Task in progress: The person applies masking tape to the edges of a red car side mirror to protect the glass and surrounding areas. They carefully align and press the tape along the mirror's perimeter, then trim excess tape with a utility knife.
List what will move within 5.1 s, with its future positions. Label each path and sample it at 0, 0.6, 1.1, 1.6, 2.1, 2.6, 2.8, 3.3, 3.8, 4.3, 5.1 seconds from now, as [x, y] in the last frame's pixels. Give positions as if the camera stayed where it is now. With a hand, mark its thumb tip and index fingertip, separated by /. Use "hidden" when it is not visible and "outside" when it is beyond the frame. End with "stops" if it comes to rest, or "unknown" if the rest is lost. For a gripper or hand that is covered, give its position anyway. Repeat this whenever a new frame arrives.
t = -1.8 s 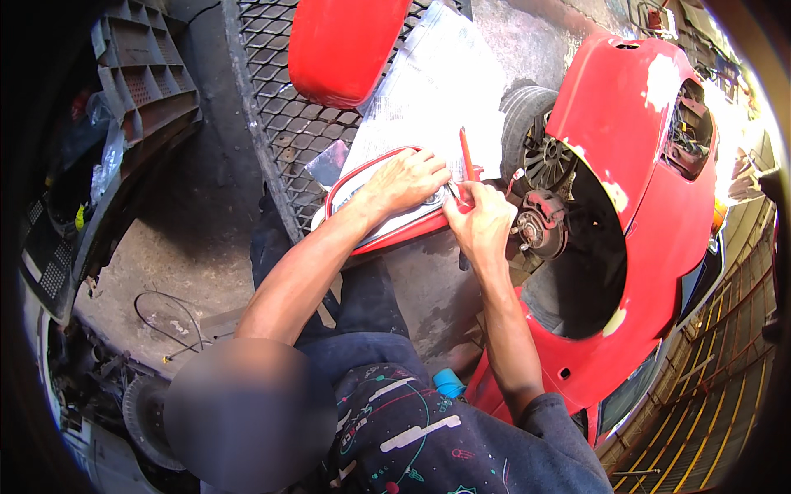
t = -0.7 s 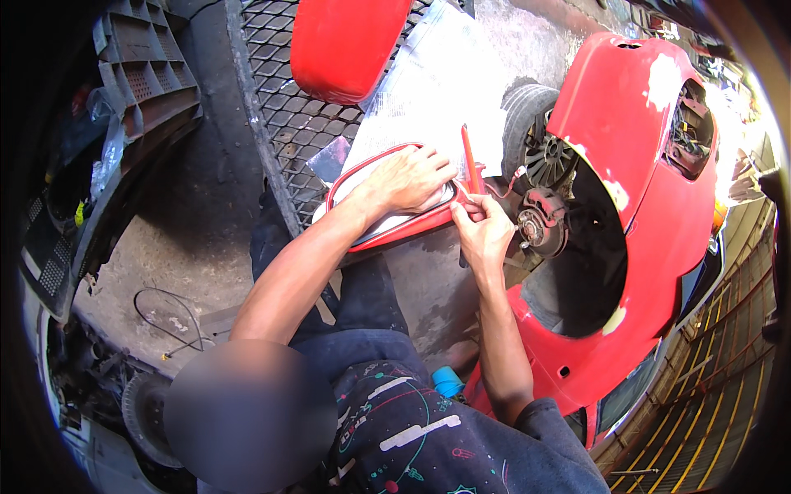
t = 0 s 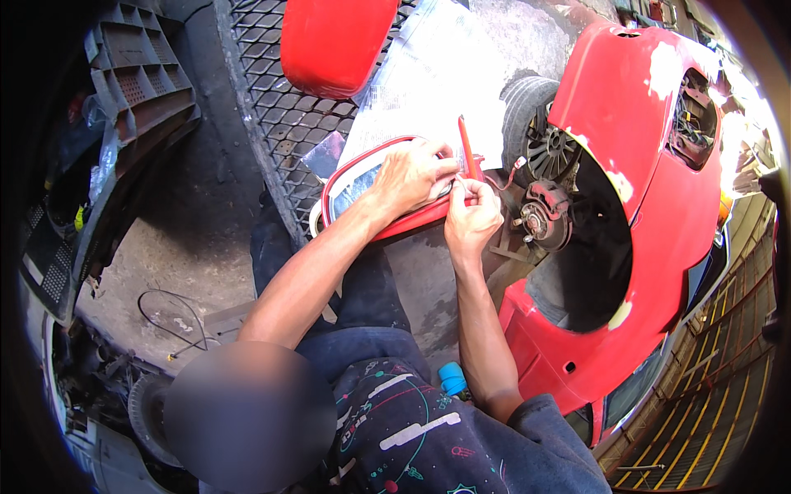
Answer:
left hand: [448, 178]/[451, 170] [446, 175]/[452, 164] [448, 191]/[454, 179] [452, 181]/[455, 169] [452, 184]/[456, 168] [430, 170]/[440, 162] [436, 175]/[442, 167] [432, 168]/[439, 162] [434, 175]/[444, 162] [436, 180]/[444, 169] [448, 187]/[453, 176]
right hand: [458, 184]/[462, 186] [455, 183]/[462, 181] [455, 184]/[463, 180] [451, 188]/[460, 182] [458, 188]/[474, 168] [461, 188]/[471, 178] [457, 196]/[472, 183] [455, 183]/[458, 175] [454, 179]/[465, 165] [460, 176]/[465, 162] [452, 188]/[459, 189]

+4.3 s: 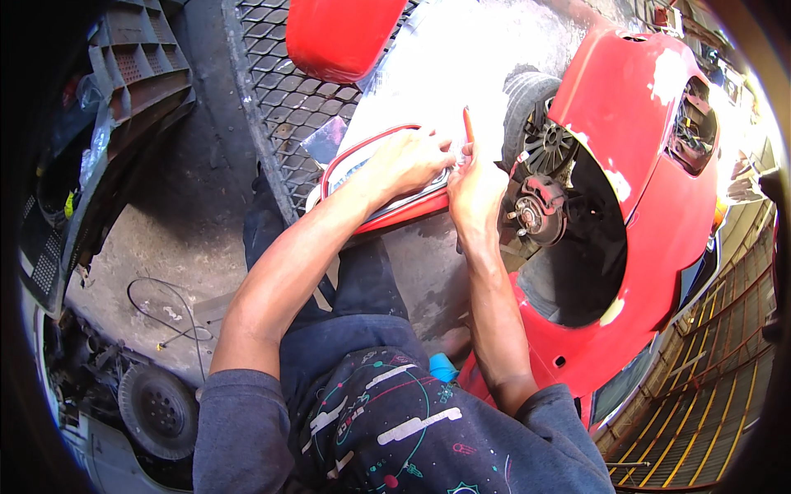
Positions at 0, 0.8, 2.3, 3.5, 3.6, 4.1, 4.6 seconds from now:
red side mirror with glass: [388, 182] [389, 180] [394, 179] [387, 178] [388, 178] [393, 180] [404, 177]
left hand: [438, 169]/[446, 160] [449, 177]/[455, 166] [438, 173]/[417, 179] [422, 185]/[421, 147] [421, 183]/[417, 153] [424, 184]/[426, 147] [439, 177]/[437, 150]
right hand: [462, 166]/[467, 153] [454, 178]/[460, 180] [426, 256]/[419, 256] [428, 182]/[435, 160] [433, 181]/[435, 153] [438, 183]/[437, 155] [418, 22]/[423, 10]

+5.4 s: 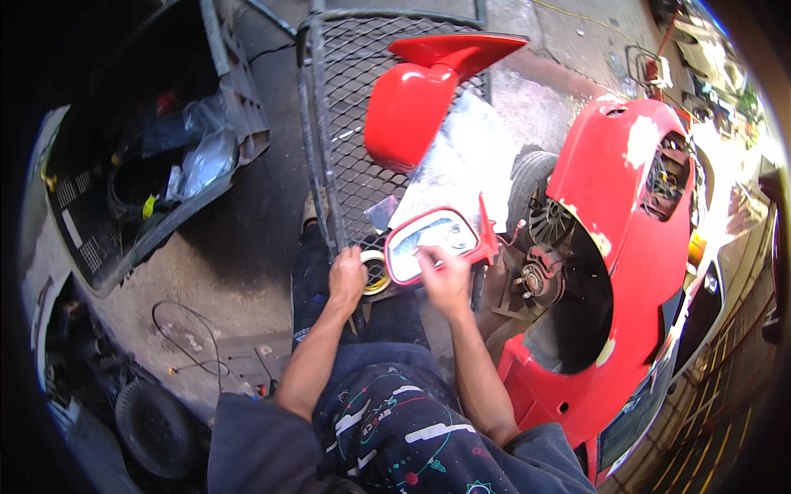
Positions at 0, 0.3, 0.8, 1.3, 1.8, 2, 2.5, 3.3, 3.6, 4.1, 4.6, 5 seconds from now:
roll of masking tape: [372, 272] [346, 276] [364, 254] [422, 290] [436, 294] [511, 244] [463, 164] stops
strip of masking tape: hidden hidden hidden [351, 298] [370, 326] [247, 318] [302, 265] [453, 253] [435, 262] [436, 258] [437, 264] [439, 266]
left hand: [360, 266]/[356, 256] [324, 269]/[312, 267] [333, 264]/[332, 249] [288, 293]/[286, 296] [284, 335]/[279, 337] [232, 324]/[228, 326] [316, 303]/[306, 296] [429, 256]/[425, 254] [405, 276]/[403, 276] [397, 274]/[393, 270] [400, 285]/[397, 279] [401, 294]/[396, 283]
right hand: [415, 262]/[416, 250] [352, 320]/[345, 298] [359, 275]/[358, 265] [415, 301]/[420, 275] [452, 311]/[448, 314] [524, 240]/[518, 234] [441, 186]/[445, 167] [480, 254]/[473, 244] [472, 256]/[469, 245] [480, 241]/[477, 237] stops

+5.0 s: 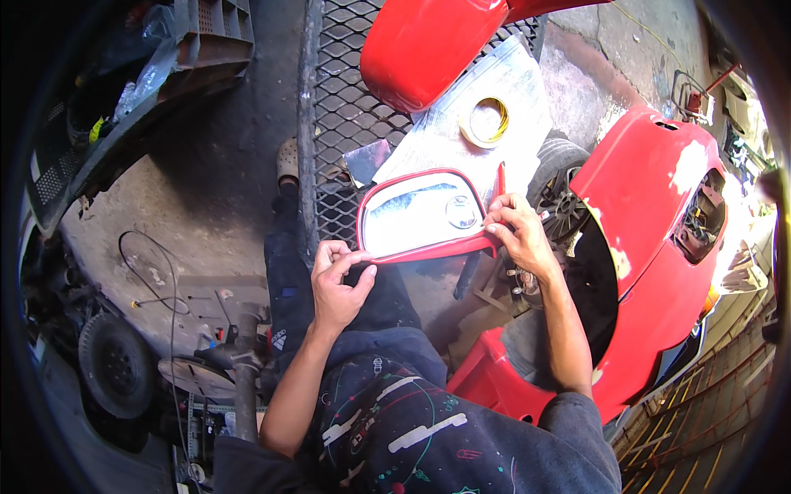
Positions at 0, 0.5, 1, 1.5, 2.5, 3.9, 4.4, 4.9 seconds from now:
strip of masking tape: [428, 246] [425, 245] [427, 247] [424, 246] [420, 247] [411, 245] [431, 236] [435, 237]
left hand: [372, 271]/[368, 256] [373, 277]/[370, 256] [372, 277]/[368, 257] [370, 272]/[365, 257] [359, 263]/[358, 255] [353, 262]/[359, 263] [365, 252]/[364, 251] [382, 259]/[374, 253]
right hand: [491, 229]/[489, 223] [490, 229]/[490, 223] [489, 230]/[490, 223] [485, 233]/[485, 227] [482, 232]/[480, 227] [467, 239]/[465, 235] [497, 217]/[497, 214] [490, 225]/[491, 213]

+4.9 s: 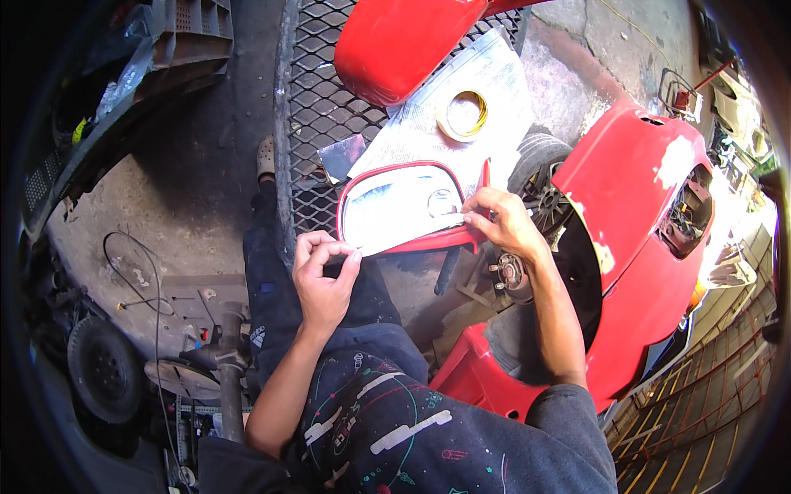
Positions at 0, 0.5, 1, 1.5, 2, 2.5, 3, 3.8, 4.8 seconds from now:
left hand: [357, 255]/[349, 250] [354, 242]/[340, 231] [347, 244]/[337, 235] [361, 248]/[359, 240] [366, 255]/[362, 246] [355, 261]/[350, 247] [351, 258]/[347, 246] stops
right hand: [469, 219]/[469, 208] [456, 224]/[465, 215] [455, 223]/[462, 218] [486, 218]/[483, 209] [488, 220]/[485, 214] [471, 223]/[471, 219] [468, 227]/[465, 221] stops

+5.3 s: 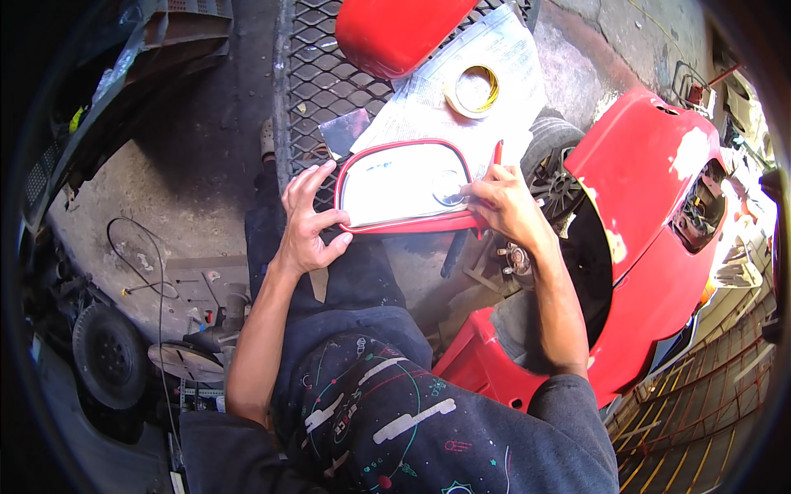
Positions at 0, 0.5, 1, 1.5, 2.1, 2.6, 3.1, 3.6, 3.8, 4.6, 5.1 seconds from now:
left hand: [347, 238]/[343, 221] [347, 237]/[344, 223] [352, 238]/[347, 222] [352, 236]/[346, 222] [349, 237]/[345, 205] [438, 210]/[435, 201] [448, 204]/[448, 201] [452, 205]/[452, 198] [457, 204]/[455, 199] [453, 216]/[459, 204] [455, 211]/[455, 204]
right hand: [474, 207]/[466, 191] [477, 206]/[471, 194] [472, 206]/[471, 198] [476, 206]/[470, 201] [474, 205]/[466, 200] [472, 203]/[467, 190] [471, 199]/[467, 183] [477, 191]/[477, 177] [478, 204]/[478, 195] stops

